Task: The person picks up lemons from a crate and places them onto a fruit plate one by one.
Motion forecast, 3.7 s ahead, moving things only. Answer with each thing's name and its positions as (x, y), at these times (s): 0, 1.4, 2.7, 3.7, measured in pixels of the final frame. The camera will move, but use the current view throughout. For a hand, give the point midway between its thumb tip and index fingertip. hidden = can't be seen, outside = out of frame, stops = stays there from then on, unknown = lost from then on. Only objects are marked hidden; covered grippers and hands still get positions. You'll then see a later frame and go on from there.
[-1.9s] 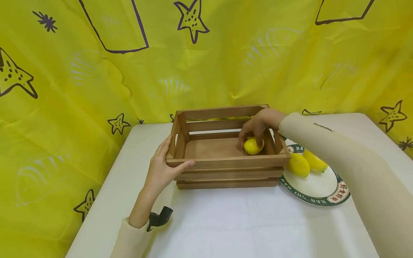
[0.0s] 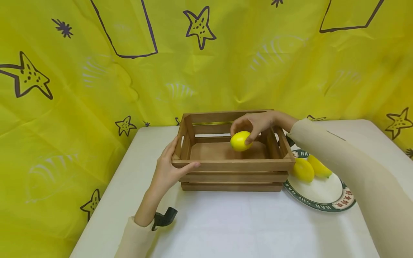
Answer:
yellow lemon: (241, 141) (256, 141) (308, 145) (327, 187)
right hand: (243, 141) (260, 142) (314, 149) (331, 190)

